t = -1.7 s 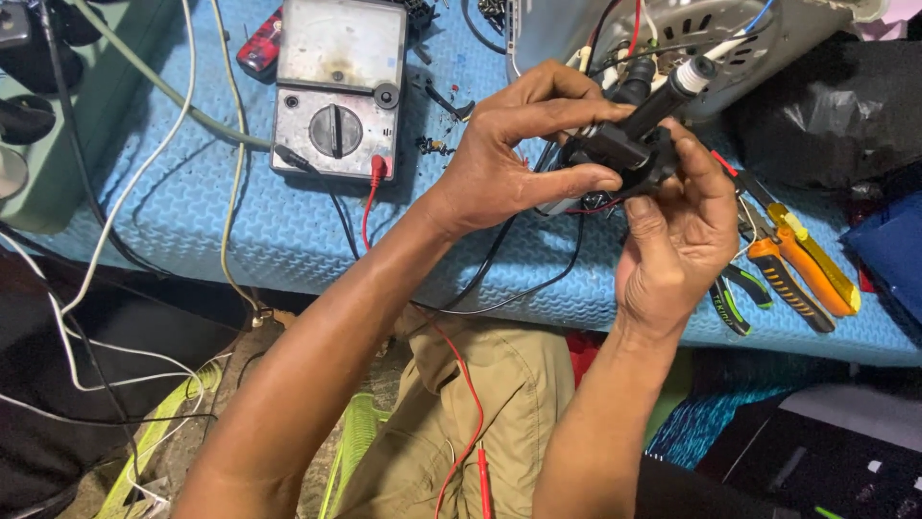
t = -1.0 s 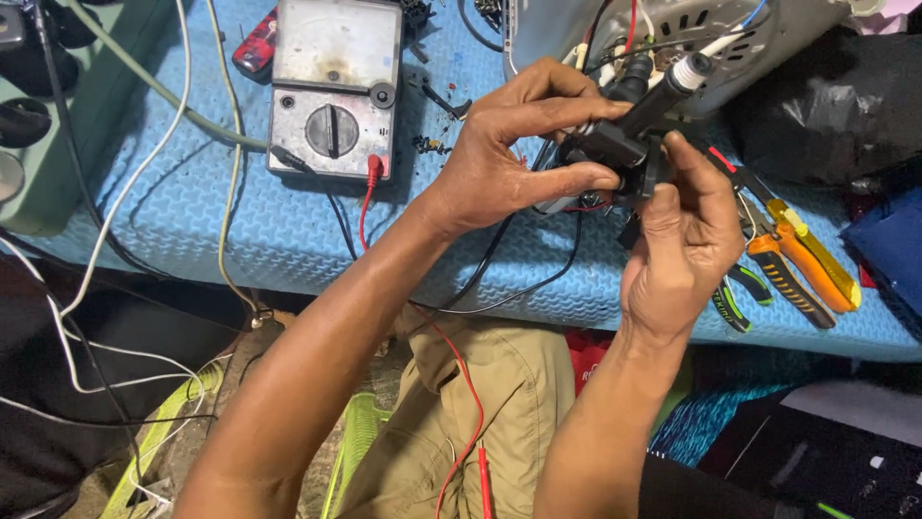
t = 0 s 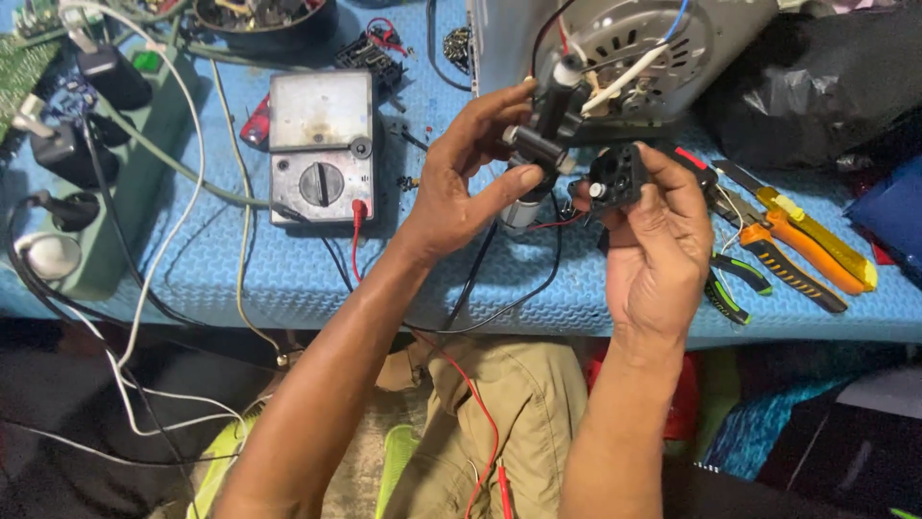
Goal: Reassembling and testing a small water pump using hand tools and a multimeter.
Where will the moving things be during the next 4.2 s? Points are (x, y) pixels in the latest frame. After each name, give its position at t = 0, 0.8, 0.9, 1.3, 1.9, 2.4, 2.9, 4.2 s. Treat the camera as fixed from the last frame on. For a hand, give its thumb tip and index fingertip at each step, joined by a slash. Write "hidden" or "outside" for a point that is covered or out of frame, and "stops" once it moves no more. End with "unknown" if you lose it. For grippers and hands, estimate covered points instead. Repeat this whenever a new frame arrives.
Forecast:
black square pump head cover: (617, 176) (614, 183) (613, 184) (596, 181) (602, 182) (604, 180) stops
left hand: (537, 171)/(527, 89) (548, 199)/(519, 64) (552, 200)/(527, 69) (552, 192)/(498, 48) (556, 201)/(494, 65) (553, 200)/(510, 69) (562, 200)/(510, 71) (557, 183)/(532, 81)
right hand: (641, 196)/(639, 154) (637, 208)/(630, 155) (635, 206)/(628, 154) (627, 196)/(612, 156) (635, 197)/(615, 160) (638, 193)/(617, 160) (639, 191)/(622, 157) (597, 214)/(620, 157)

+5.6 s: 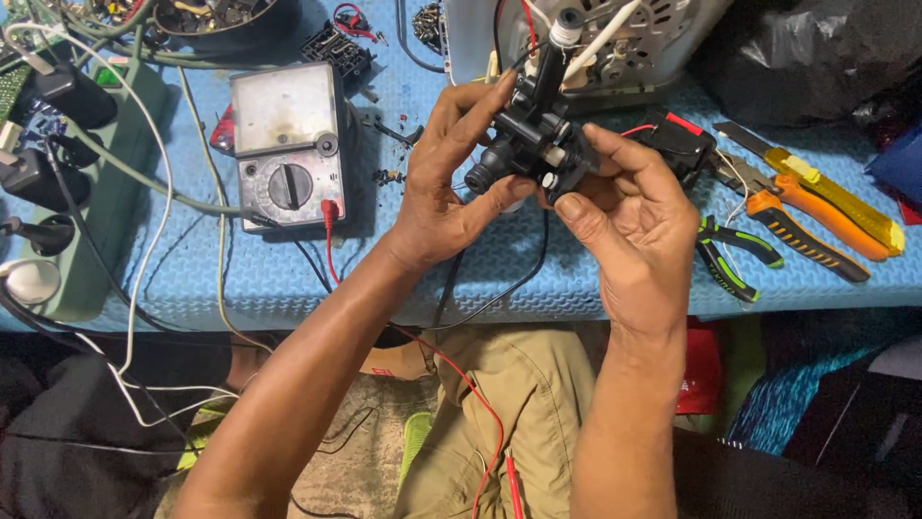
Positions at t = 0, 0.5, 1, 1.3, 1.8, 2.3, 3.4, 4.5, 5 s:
black water pump body with silver motor: (524, 134) (528, 142) (536, 150) (536, 151) (533, 149) (522, 135) (505, 107) stops
black square pump head cover: (571, 159) (583, 168) (582, 170) (579, 168) (578, 163) (573, 153) (506, 139) (501, 145) (500, 150)
left hand: (529, 178)/(507, 86) (532, 193)/(516, 98) (539, 197)/(523, 108) (540, 196)/(523, 107) (533, 198)/(520, 108) (526, 184)/(508, 90) (508, 172)/(502, 67) (503, 180)/(513, 88) (509, 179)/(519, 102)
right hand: (563, 201)/(592, 132) (592, 187)/(594, 156) (601, 177)/(596, 151) (593, 173)/(595, 152) (582, 177)/(598, 145) (593, 170)/(601, 135) (537, 167)/(543, 140) (530, 170)/(559, 127) (536, 172)/(563, 132)

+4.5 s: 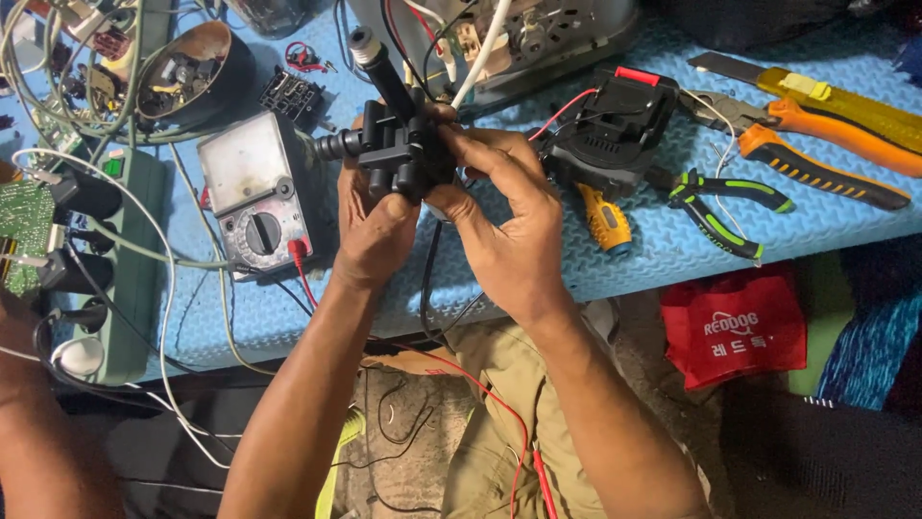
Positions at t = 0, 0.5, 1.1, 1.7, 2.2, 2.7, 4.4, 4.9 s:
black water pump body with silver motor: (392, 133) (393, 134) (402, 139) (368, 166) (378, 196) (389, 199) (353, 155) (362, 153)
black square pump head cover: (393, 167) (392, 173) (407, 176) (405, 197) (422, 218) (427, 222) (375, 145) (365, 139)
left hand: (401, 202)/(398, 105) (404, 201)/(415, 114) (403, 207)/(410, 112) (387, 233)/(357, 118) (419, 261)/(363, 159) (425, 260)/(373, 160) (370, 191)/(354, 119) (362, 166)/(355, 99)
right hand: (433, 183)/(447, 134) (435, 186)/(444, 141) (445, 184)/(447, 150) (424, 217)/(449, 135) (435, 237)/(459, 148) (433, 239)/(456, 169) (626, 415)/(630, 406) (779, 367)/(798, 373)

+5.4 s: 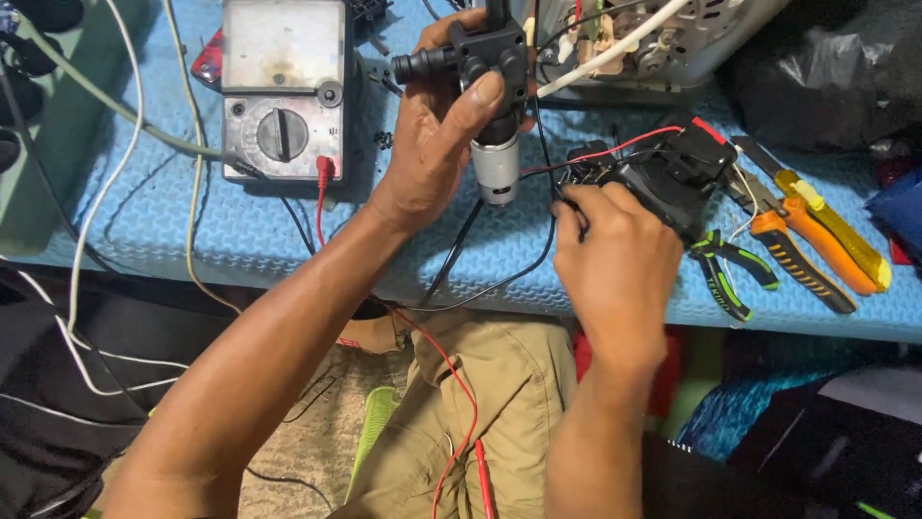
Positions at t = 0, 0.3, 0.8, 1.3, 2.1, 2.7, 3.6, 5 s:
black water pump body with silver motor: (487, 84) (488, 83) (502, 95) (515, 101) (521, 99) (530, 96) (537, 98) (522, 100)
black square pump head cover: (494, 66) (496, 66) (515, 83) (523, 87) (560, 99) (571, 97) (571, 101) (547, 97)
small silver screw: hidden hidden hidden (569, 181) (553, 146) (553, 141) (556, 144) hidden
left hand: (491, 90)/(488, 22) (487, 90)/(485, 18) (505, 118)/(500, 13) (467, 96)/(506, 4) (517, 124)/(523, 29) (525, 128)/(533, 36) (528, 135)/(533, 41) (539, 145)/(523, 35)
right hand: (568, 205)/(565, 191) (570, 207)/(569, 197) (571, 208)/(577, 215) (580, 198)/(578, 192) (565, 157)/(573, 150) (554, 153)/(569, 149) (560, 154)/(566, 160) (584, 220)/(562, 207)

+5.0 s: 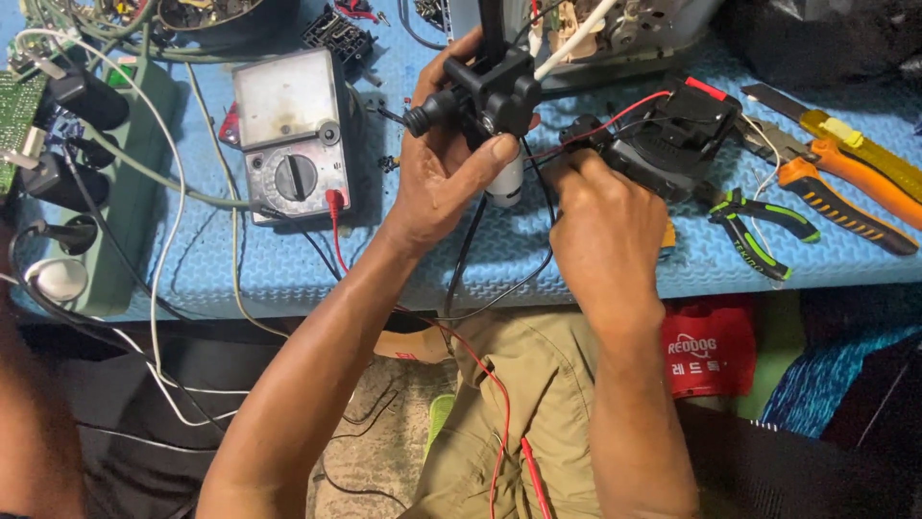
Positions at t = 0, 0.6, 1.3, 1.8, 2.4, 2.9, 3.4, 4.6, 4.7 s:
black water pump body with silver motor: (486, 104) (491, 111) (485, 125) (491, 123) (503, 126) (507, 139) (480, 125) (465, 134) (464, 125)
black square pump head cover: (509, 95) (496, 105) (497, 123) (507, 132) (524, 151) (526, 161) (500, 134) (479, 124) (476, 115)
small silver screw: hidden (542, 165) (689, 139) (567, 152) (561, 145) (560, 148) (528, 112) hidden hidden
yellow-handled screwdriver: (667, 234) (667, 234) (667, 234) (667, 234) (667, 234) (667, 234) (667, 234) (674, 315) (688, 324)
left hand: (509, 141)/(475, 44) (499, 142)/(473, 51) (506, 157)/(472, 62) (512, 166)/(483, 65) (525, 189)/(505, 81) (524, 198)/(507, 89) (510, 169)/(472, 72) (495, 157)/(450, 70) (486, 145)/(442, 62)
right hand: (585, 203)/(560, 194) (568, 179)/(551, 166) (690, 163)/(717, 162) (577, 172)/(598, 166) (570, 161)/(590, 160) (568, 157)/(587, 160) (681, 143)/(701, 130) (693, 338)/(690, 301) (716, 357)/(707, 321)

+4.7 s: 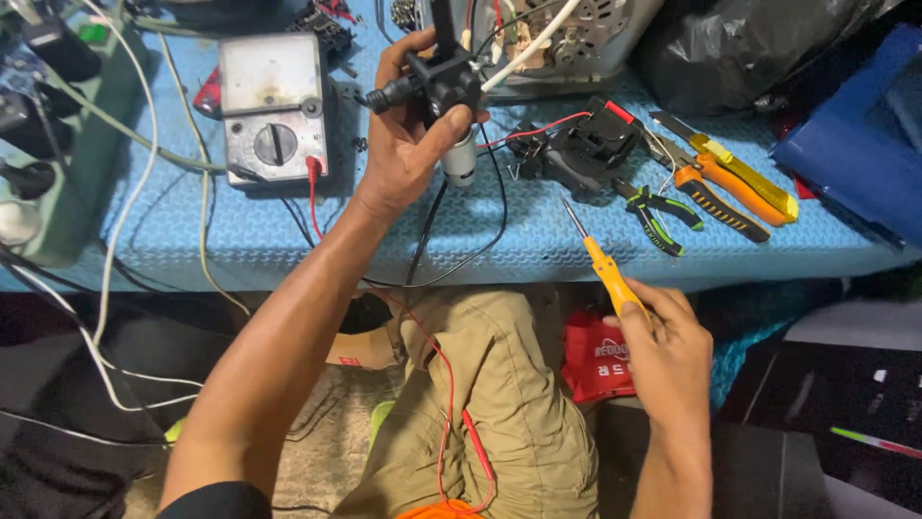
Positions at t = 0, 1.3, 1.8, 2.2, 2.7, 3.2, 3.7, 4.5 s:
black water pump body with silver motor: (445, 94) (456, 115) stops
black square pump head cover: (455, 87) (475, 109) (475, 109) (475, 109) (477, 110) stops
yellow-handled screwdriver: (609, 274) (599, 222) (579, 192) (567, 195) (565, 195) (575, 193) (567, 200) (579, 199)
left hand: (462, 112)/(431, 42) (484, 130)/(455, 58) (483, 132)/(457, 59) (483, 132)/(454, 58) (483, 133)/(457, 60) (484, 138)/(456, 64) (486, 140)/(460, 67) (489, 143)/(463, 69)
right hand: (630, 307)/(623, 283) (616, 252)/(629, 239) (602, 222)/(607, 214) (596, 223)/(584, 224) (592, 225)/(585, 215) (619, 215)/(634, 193) (616, 228)/(625, 198) (627, 231)/(646, 200)

